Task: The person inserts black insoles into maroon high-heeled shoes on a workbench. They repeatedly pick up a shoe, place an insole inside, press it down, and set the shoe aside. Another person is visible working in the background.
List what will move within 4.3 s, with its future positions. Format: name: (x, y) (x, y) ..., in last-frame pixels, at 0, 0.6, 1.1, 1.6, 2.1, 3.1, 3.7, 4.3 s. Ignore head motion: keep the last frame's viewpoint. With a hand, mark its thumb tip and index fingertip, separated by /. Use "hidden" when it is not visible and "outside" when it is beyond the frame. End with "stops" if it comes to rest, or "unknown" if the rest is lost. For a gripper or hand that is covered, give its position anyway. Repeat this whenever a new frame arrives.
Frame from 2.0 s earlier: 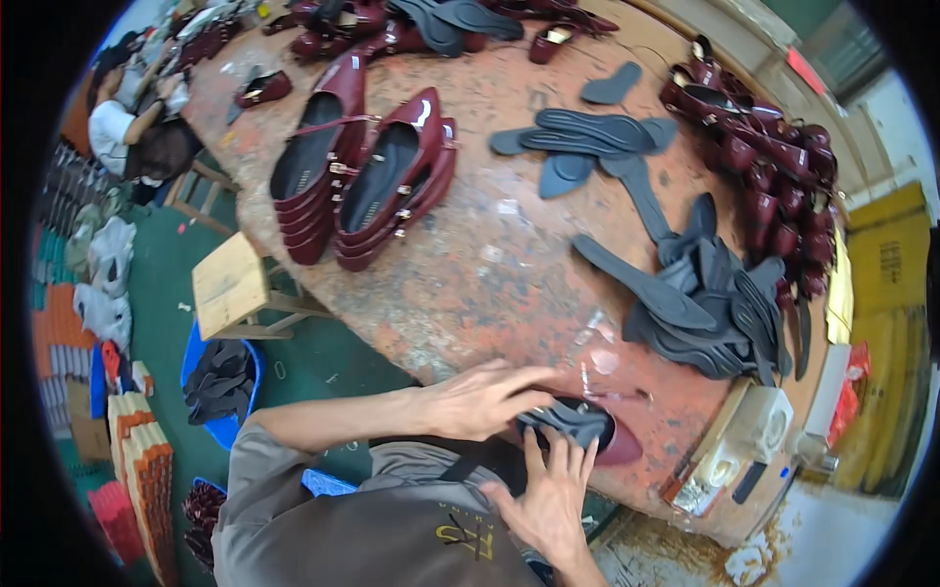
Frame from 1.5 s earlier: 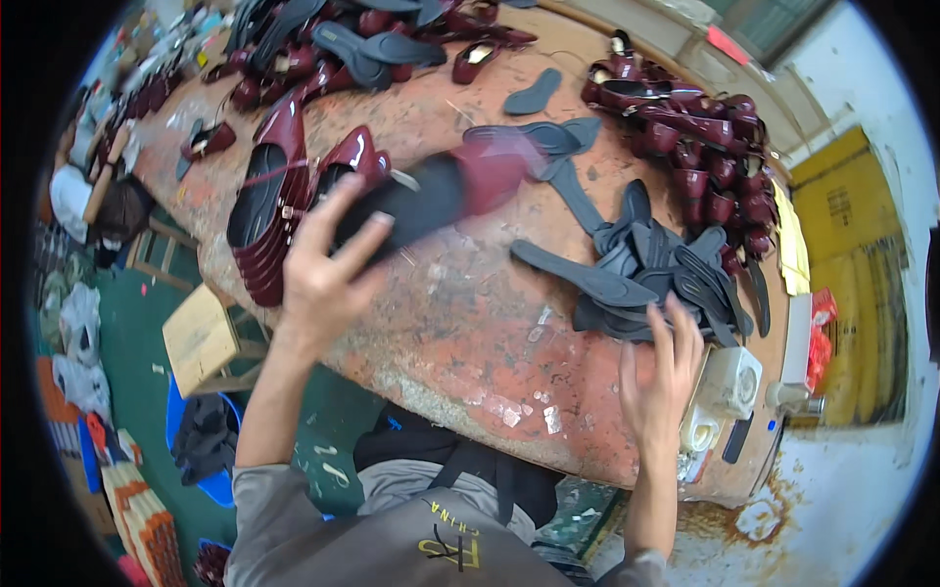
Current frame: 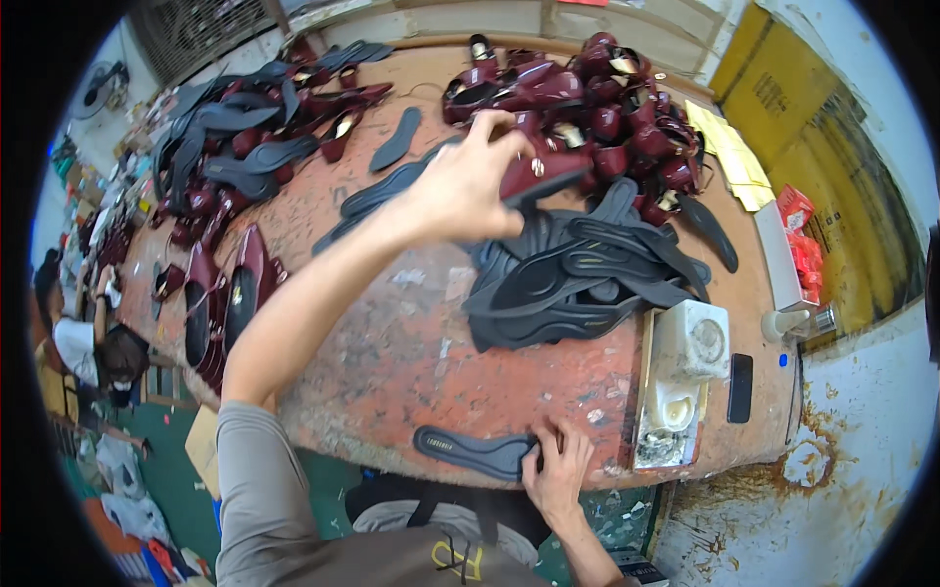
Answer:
maroon pointed shoe: (540, 173) (462, 453) (440, 454) (456, 451) (453, 459) (502, 410) (467, 445) (243, 259)
black insole: (477, 452) (497, 506) (464, 457) (472, 455) (459, 458) (495, 419) (454, 444) (239, 275)
left hand: (506, 213)/(523, 152) (426, 493)/(422, 464) (421, 490)/(388, 452) (424, 489)/(408, 461) (438, 496)/(415, 462) (514, 503)/(514, 472) (423, 479)/(428, 432) (255, 311)/(233, 320)
right hand: (530, 449)/(536, 432) (504, 530)/(513, 510) (451, 484)/(444, 468) (445, 481)/(442, 461) (482, 453)/(496, 428) (442, 467)/(500, 410) (413, 520)/(436, 466) (580, 344)/(593, 314)

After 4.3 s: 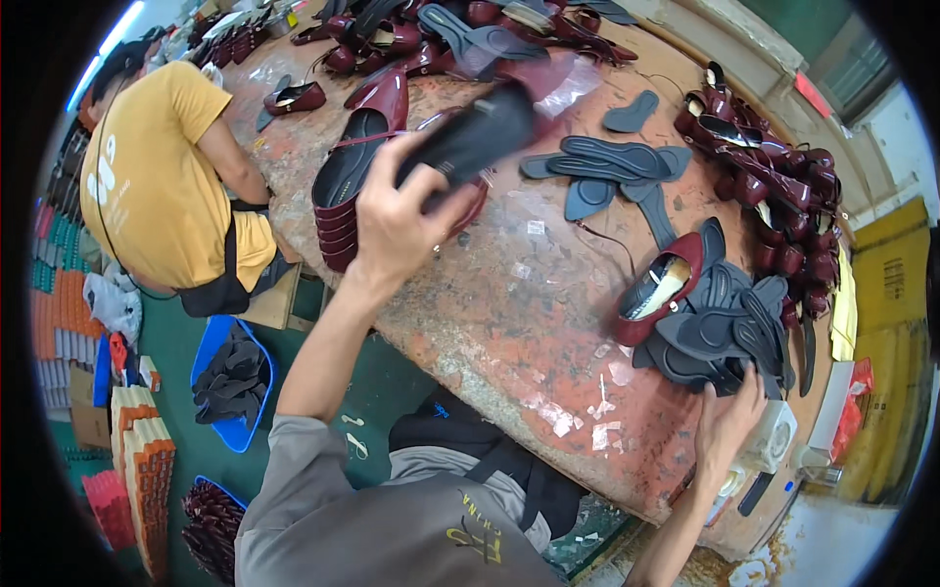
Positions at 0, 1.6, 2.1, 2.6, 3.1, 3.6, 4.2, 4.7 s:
maroon pointed shoe: (488, 129) (407, 153) (407, 153) (407, 153) (407, 153) (407, 153) (407, 153) hidden
maroon pointed shoe: (658, 289) (620, 286) (579, 420) (573, 418) (579, 422) (623, 406) (628, 401) (617, 406)
black insole: (463, 141) (398, 157) (398, 157) (398, 157) (398, 157) (398, 157) (398, 157) hidden
black insole: hidden (718, 452) (651, 432) (599, 399) (592, 399) (629, 408) (623, 407) (619, 406)
left hand: (467, 189)/(435, 184) (575, 356)/(570, 342) (520, 435)/(526, 381) (523, 445)/(525, 392) (523, 447)/(521, 405) (550, 492)/(556, 478) (565, 493)/(569, 466) (540, 458)/(558, 431)
right hand: (709, 388)/(734, 372) (662, 523)/(679, 513) (621, 489)/(648, 481) (554, 443)/(561, 428) (579, 443)/(616, 426) (585, 453)/(606, 433) (567, 406)/(617, 399) (526, 453)/(579, 415)

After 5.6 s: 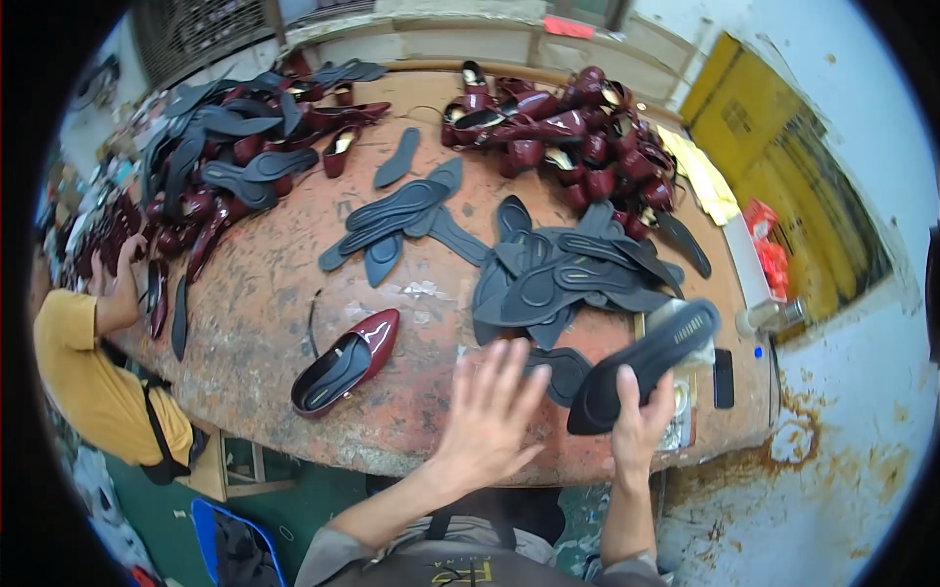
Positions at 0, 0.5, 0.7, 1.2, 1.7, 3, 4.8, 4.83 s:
maroon pointed shoe: (347, 362) (347, 362) (347, 362) (333, 361) (299, 351) stops
maroon pointed shoe: hidden hidden hidden hidden hidden (536, 347) (506, 467) (507, 468)
black insole: (333, 373) (333, 373) (333, 373) (320, 370) (292, 361) stops
black insole: (642, 367) (644, 455) (674, 473) (563, 419) (569, 404) (566, 411) (507, 468) (508, 468)
black insole: (558, 374) (539, 356) (492, 317) (393, 295) stops
left hand: (523, 432)/(535, 366) (558, 365)/(586, 341) (517, 324)/(538, 290) (324, 408)/(286, 349) (558, 239)/(553, 187) (473, 347)/(474, 319) (463, 496)/(445, 470) (462, 496)/(445, 470)
right hand: (625, 367)/(635, 346) (656, 470)/(651, 460) (703, 505)/(705, 493) (551, 430)/(580, 408) (555, 425)/(577, 415) (554, 417)/(579, 411) (522, 474)/(553, 448) (522, 473)/(553, 447)

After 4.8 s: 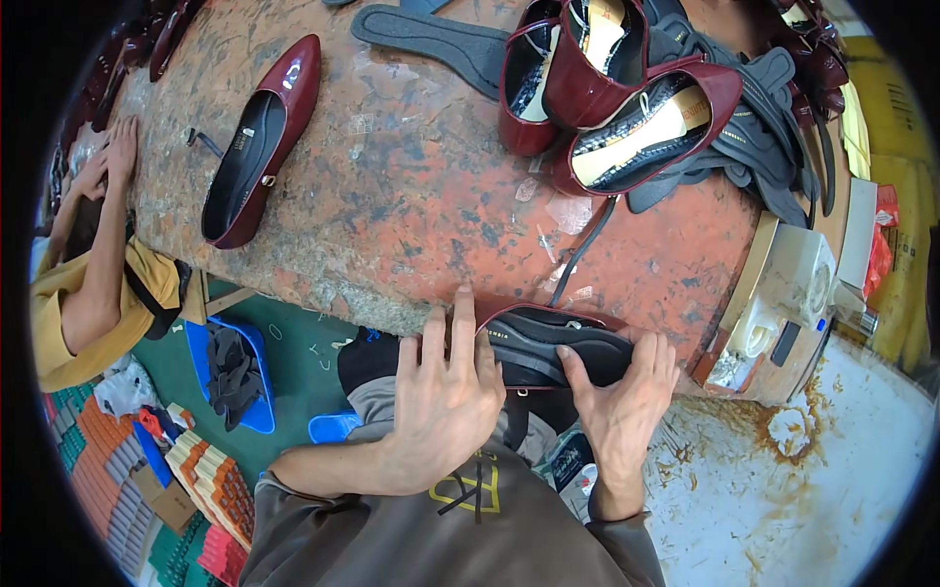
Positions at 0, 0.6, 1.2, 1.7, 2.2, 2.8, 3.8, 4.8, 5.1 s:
maroon pointed shoe: (555, 349) (615, 317) (626, 303) (582, 354) (232, 87) (237, 117) stops
maroon pointed shoe: (596, 56) (596, 56) (596, 56) (596, 56) (596, 56) (596, 56) (540, 328) (537, 331) (619, 286)
black insole: (555, 349) (606, 342) (591, 346) (579, 350) (219, 115) (227, 141) stops
black insole: (436, 44) (436, 44) (436, 44) (436, 44) (430, 27) (556, 374) (563, 344) (540, 330) (602, 336)
left hand: (482, 370)/(468, 328) (545, 411)/(566, 377) (561, 402)/(567, 374) (498, 361)/(549, 321) (245, 168)/(222, 139) (563, 127)/(547, 49) (472, 361)/(455, 294) (482, 376)/(486, 333) (556, 396)/(571, 367)
right hand: (567, 356)/(620, 338) (503, 415)/(598, 351) (553, 329)/(625, 302) (455, 404)/(484, 332) (399, 92)/(423, 36) (583, 387)/(600, 365) (520, 364)/(521, 340) (566, 328)/(602, 310) (520, 422)/(579, 357)

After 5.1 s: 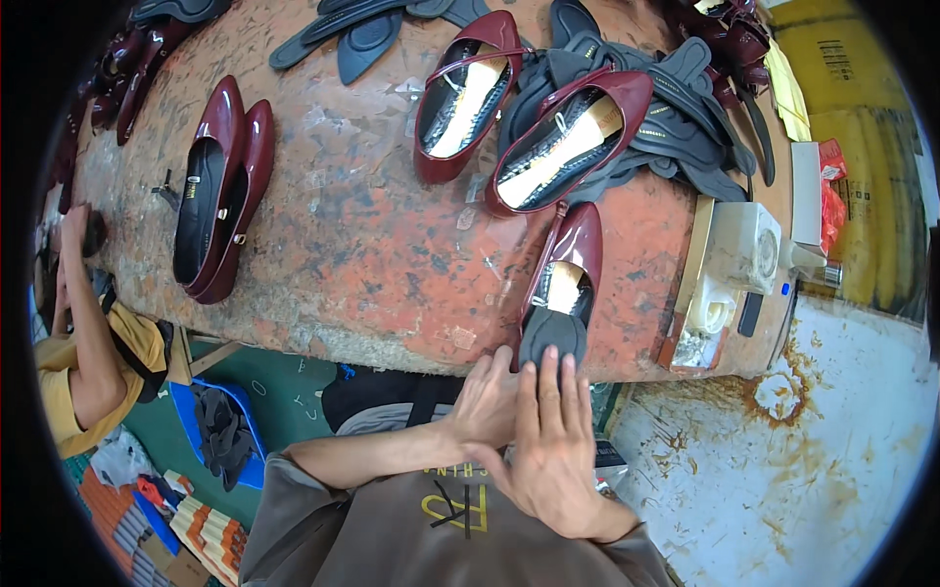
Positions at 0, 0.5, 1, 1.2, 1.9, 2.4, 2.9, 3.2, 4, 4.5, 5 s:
maroon pointed shoe: (562, 291) (555, 260) (553, 267) (509, 321) (183, 157) (194, 175) stops
maroon pointed shoe: (570, 141) (570, 141) (570, 141) (570, 141) (570, 141) (570, 141) (570, 141) (574, 131) (487, 335) (479, 337) (476, 337)
black insole: (554, 338) (527, 333) (498, 328) (486, 326) (171, 185) (183, 196) stops
black insole: hidden hidden hidden hidden (746, 141) (709, 203) (690, 177) (723, 378) (531, 379) (477, 343) (488, 339)
left hand: (529, 404)/(538, 374) (531, 388)/(532, 358) (533, 397)/(531, 362) (427, 365)/(459, 307) (202, 219)/(186, 198) (214, 226)/(176, 208) (610, 255)/(619, 214) (575, 224)/(577, 187) (428, 370)/(391, 310) (431, 376)/(402, 323) (432, 371)/(411, 331)
right hand: (496, 431)/(536, 361) (481, 306)/(552, 252) (478, 295)/(540, 264) (427, 426)/(462, 347) (757, 140)/(744, 134) (688, 217)/(704, 210) (719, 230)/(727, 212) (650, 384)/(668, 355) (582, 404)/(585, 372) (522, 371)/(511, 350) (511, 371)/(503, 349)

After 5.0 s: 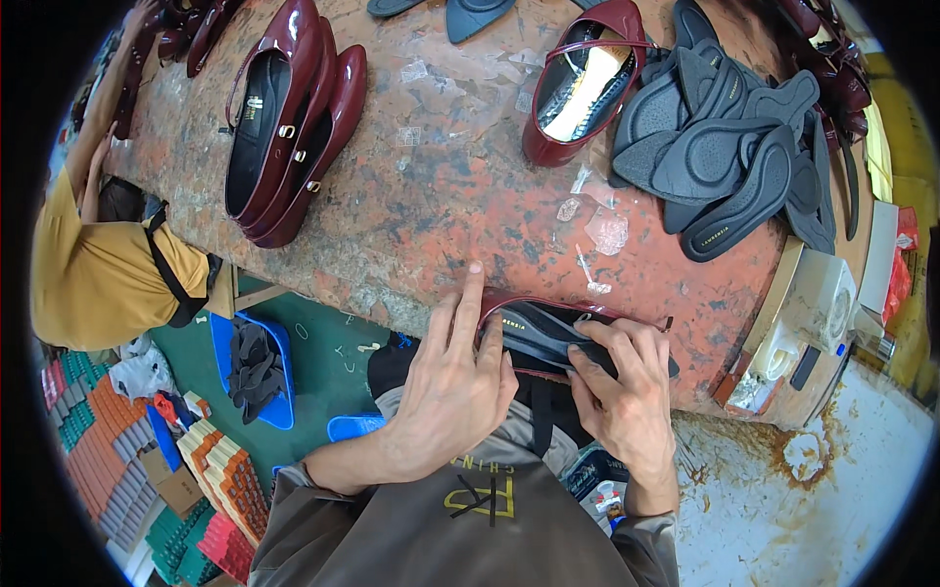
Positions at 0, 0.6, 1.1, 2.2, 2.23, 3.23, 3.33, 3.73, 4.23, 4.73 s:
maroon pointed shoe: (558, 338) (565, 338) (649, 312) (591, 412) (595, 413) (248, 94) stops
maroon pointed shoe: (583, 82) (583, 82) (583, 82) (583, 82) (583, 82) (586, 70) (574, 95) (581, 323) (570, 329) (568, 324)
black insole: (570, 343) (568, 336) (645, 356) hidden hidden (235, 115) stops
black insole: (742, 198) (742, 198) (742, 198) (742, 198) (742, 198) (740, 407) (734, 419) (707, 451) (589, 339) (580, 327)
left hand: (499, 361)/(486, 314) (500, 368)/(489, 318) (589, 420)/(601, 386) (539, 357)/(594, 330) (531, 364)/(583, 338) (587, 152)/(565, 107) (557, 177)/(546, 149) (520, 355)/(556, 333) (499, 370)/(474, 308) (508, 370)/(488, 319)
right hand: (578, 377)/(577, 354) (581, 349)/(630, 328) (542, 431)/(618, 365) (489, 413)/(517, 342) (507, 421)/(528, 354) (788, 391)/(781, 366) (778, 408)/(769, 379) (673, 479)/(715, 447) (553, 367)/(554, 347) (536, 355)/(537, 327)

